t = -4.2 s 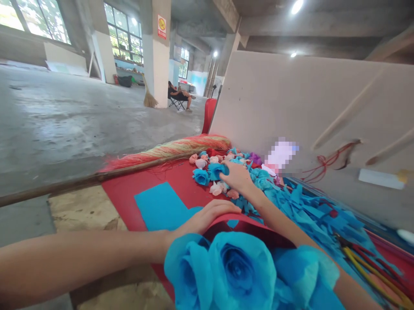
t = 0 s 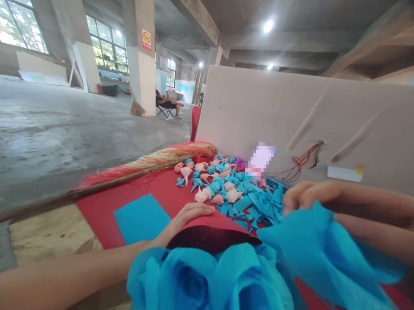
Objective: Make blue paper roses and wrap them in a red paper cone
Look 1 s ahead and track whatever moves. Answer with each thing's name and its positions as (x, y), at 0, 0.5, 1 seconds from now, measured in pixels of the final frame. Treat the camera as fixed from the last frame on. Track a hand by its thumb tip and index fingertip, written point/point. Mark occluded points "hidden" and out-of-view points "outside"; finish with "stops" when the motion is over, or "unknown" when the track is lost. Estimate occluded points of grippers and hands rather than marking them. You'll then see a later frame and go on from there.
red paper cone with blue roses: (210, 267) (205, 267) (202, 268)
blue paper rose: (323, 257) (287, 253) (266, 239)
right hand: (309, 215)/(304, 213) (271, 217)/(259, 213) (252, 206)/(247, 206)

